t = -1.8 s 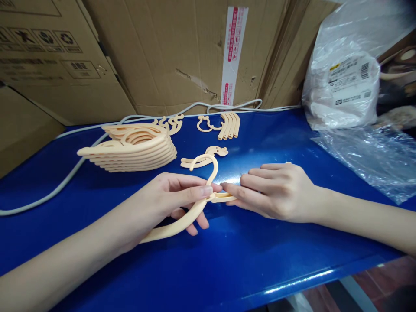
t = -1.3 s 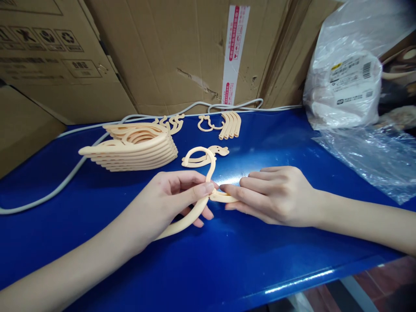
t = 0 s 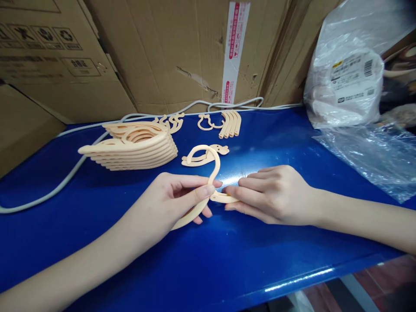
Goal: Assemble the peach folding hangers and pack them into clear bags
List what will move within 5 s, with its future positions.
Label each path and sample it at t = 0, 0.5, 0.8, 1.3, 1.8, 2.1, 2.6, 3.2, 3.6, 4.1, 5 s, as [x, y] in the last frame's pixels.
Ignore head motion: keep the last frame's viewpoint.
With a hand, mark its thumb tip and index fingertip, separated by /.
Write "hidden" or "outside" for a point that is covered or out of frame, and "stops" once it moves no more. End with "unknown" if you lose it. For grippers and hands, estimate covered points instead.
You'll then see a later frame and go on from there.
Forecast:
peach hanger body with hook: [200, 205] [201, 205] [203, 205] [215, 189] [215, 192] [216, 191] [233, 195] [250, 177] [251, 171] [252, 183] [231, 188]
peach curved hanger arm: [230, 199] [231, 201] [233, 199] [244, 191] [236, 177] [227, 167] [233, 150] [236, 142] [235, 143] [232, 148] [231, 154]
small peach hanger end clip: [200, 162] [200, 162] [200, 162] [200, 162] [200, 162] [200, 162] [200, 162] [200, 162] [198, 174] [197, 188] [204, 175]
small peach hanger end clip: [216, 148] [216, 148] [216, 148] [216, 148] [216, 148] [216, 148] [216, 148] [216, 148] [209, 152] [197, 167] [197, 170]
left hand: [224, 190]/[226, 190] [220, 188]/[224, 203] [223, 189]/[218, 214] [213, 200]/[207, 207] [214, 205]/[211, 198] [215, 206]/[213, 197] [218, 207]/[217, 196] [212, 193]/[215, 164] [211, 190]/[204, 160] [200, 187]/[198, 169] [200, 182]/[189, 183]
right hand: [228, 208]/[231, 195] [231, 209]/[231, 201] [232, 209]/[227, 198] [232, 212]/[235, 178] [233, 205]/[227, 158] [234, 199]/[225, 178] [238, 171]/[236, 173] [250, 154]/[244, 157] [248, 156]/[240, 154] [246, 160]/[236, 159] [235, 194]/[233, 187]

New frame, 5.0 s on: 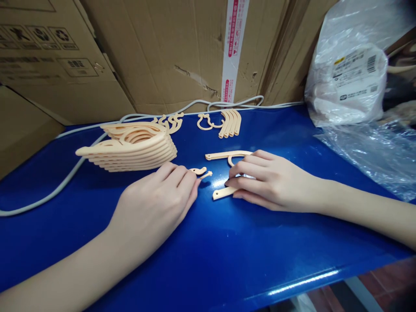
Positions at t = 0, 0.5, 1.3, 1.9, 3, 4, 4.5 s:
peach curved hanger arm: [231, 154] [245, 138] [243, 148] [246, 141] [241, 154] stops
small peach hanger end clip: [203, 176] [194, 178] [203, 179] [210, 189] hidden [203, 206] [203, 207]
left hand: [199, 184]/[188, 184] [183, 168]/[188, 175] [204, 186]/[204, 182] [207, 192]/[213, 197] [217, 203]/[195, 207] [212, 196]/[197, 206] [211, 197]/[197, 210]
right hand: [235, 195]/[233, 188] [238, 201]/[235, 193] [240, 192]/[235, 189] [238, 196]/[228, 181] [235, 199]/[224, 189] stops

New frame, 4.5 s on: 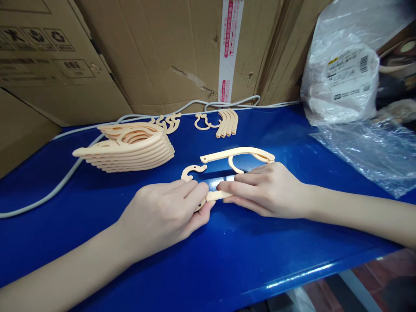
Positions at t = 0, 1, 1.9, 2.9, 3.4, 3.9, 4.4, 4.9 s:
peach hanger body with hook: [228, 194] [229, 190] [237, 180] [243, 191] [240, 190] [240, 190] [239, 188] [238, 186]
peach curved hanger arm: [237, 151] [235, 151] [222, 154] [231, 139] stops
small peach hanger end clip: [200, 205] hidden [192, 197] [212, 188] [204, 189] [195, 217] [205, 186] [215, 196]
left hand: [207, 195]/[194, 208] [205, 194]/[196, 203] [198, 189]/[191, 194] [198, 198]/[214, 206] [195, 197]/[212, 200] [221, 220]/[200, 176] [214, 209]/[222, 192] [208, 208]/[230, 203]
right hand: [228, 200]/[219, 188] [227, 197]/[219, 183] [239, 163]/[234, 161] [240, 155]/[235, 153] [239, 153]/[236, 153] [238, 154]/[238, 153] [237, 158]/[238, 154] [235, 162]/[237, 157]

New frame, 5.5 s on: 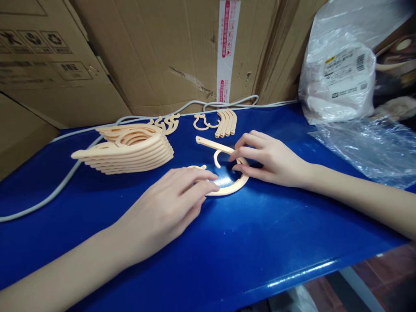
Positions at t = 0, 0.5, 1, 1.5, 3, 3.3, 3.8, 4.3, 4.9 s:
peach hanger body with hook: [234, 188] [233, 191] [235, 204] [231, 215] [209, 235] [194, 217] [180, 188] [189, 174] [187, 164]
peach curved hanger arm: [221, 147] [216, 162] [223, 177] [218, 185] [239, 218] [228, 217] [209, 213] [203, 215] [208, 196]
small peach hanger end clip: hidden hidden [216, 201] [214, 214] [215, 190] [213, 185] [204, 178] [195, 169] [198, 162]
small peach hanger end clip: [193, 168] [193, 168] [193, 168] [193, 168] [251, 176] [251, 178] [249, 186] [251, 186] [250, 171]
left hand: [200, 195]/[217, 191] [199, 186]/[207, 187] [208, 205]/[217, 199] [209, 220]/[210, 216] [208, 202]/[212, 189] [202, 199]/[206, 187] [200, 183]/[195, 179] [189, 176]/[191, 174] [211, 200]/[207, 204]
right hand: [234, 168]/[229, 163] [237, 176]/[228, 174] [233, 187]/[220, 179] [210, 171]/[202, 165] [242, 189]/[230, 175] [243, 191]/[229, 177] [244, 193]/[232, 191] [245, 195]/[227, 183] [246, 175]/[236, 176]

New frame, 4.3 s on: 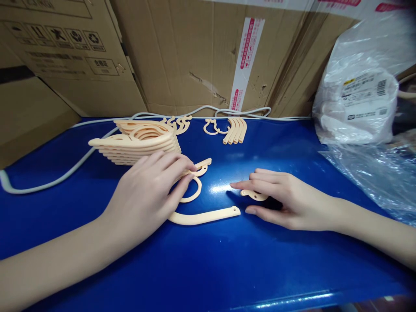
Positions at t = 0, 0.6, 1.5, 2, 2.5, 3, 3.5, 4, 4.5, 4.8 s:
peach hanger body with hook: [194, 175] [194, 165] [199, 166] [199, 167] [200, 168] [201, 168] [203, 167] stops
peach curved hanger arm: [203, 218] [210, 200] [215, 201] stops
small peach hanger end clip: [200, 171] [205, 165] [210, 165] [211, 167] [212, 169] [212, 169] [214, 168] [214, 169] stops
small peach hanger end clip: [255, 196] [256, 181] [253, 188] [254, 194] [252, 199] [252, 196] [256, 197] [257, 191] [258, 193] [257, 197]
left hand: [194, 177]/[196, 175] [212, 204]/[208, 207] [214, 205]/[217, 206] [213, 206]/[213, 215] [212, 207]/[215, 214] [213, 206]/[209, 216] [212, 205]/[208, 216] [213, 209]/[209, 218] stops
right hand: [247, 205]/[230, 190] [251, 185]/[240, 184] [239, 196]/[236, 206] [243, 199]/[233, 202] [245, 200]/[232, 192] [239, 199]/[249, 209] [235, 196]/[252, 204] [236, 201]/[248, 211] [236, 196]/[252, 213] [241, 200]/[259, 210]

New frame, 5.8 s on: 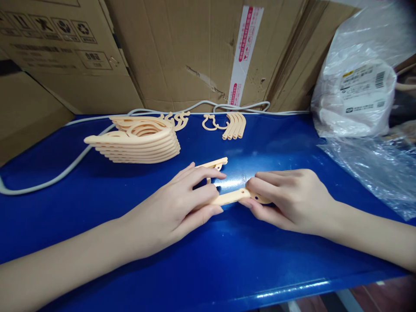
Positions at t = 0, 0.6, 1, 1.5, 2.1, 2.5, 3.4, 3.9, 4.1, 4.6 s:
peach hanger body with hook: [207, 166] [207, 166] [202, 165] [195, 168] [195, 166] [195, 166] [194, 168] [195, 170] [189, 180] [198, 202]
peach curved hanger arm: [220, 200] [220, 202] [215, 211] [218, 225] [221, 216] [219, 208] [213, 229] [215, 222] [220, 208] [231, 205]
small peach hanger end clip: [218, 167] [218, 168] [215, 167] [206, 156] [205, 155] [204, 154] [203, 156] [204, 156] [206, 160] [212, 168]
small peach hanger end clip: [261, 199] [261, 202] [263, 210] [267, 219] [263, 201] [254, 184] [225, 216] [229, 215] [229, 203] [230, 179]
left hand: [216, 205]/[214, 213] [217, 207]/[214, 215] [220, 210]/[212, 207] [203, 184]/[210, 168] [206, 184]/[209, 165] [206, 183]/[209, 165] [205, 183]/[207, 168] [207, 186]/[209, 173] [209, 187]/[213, 177] [191, 186]/[222, 186]
right hand: [244, 196]/[258, 202] [244, 200]/[260, 207] [243, 215]/[263, 215] [248, 258]/[248, 213] [245, 231]/[240, 193] [241, 209]/[242, 180] [241, 252]/[226, 231] [243, 229]/[228, 226] [250, 200]/[233, 203] [246, 181]/[234, 182]

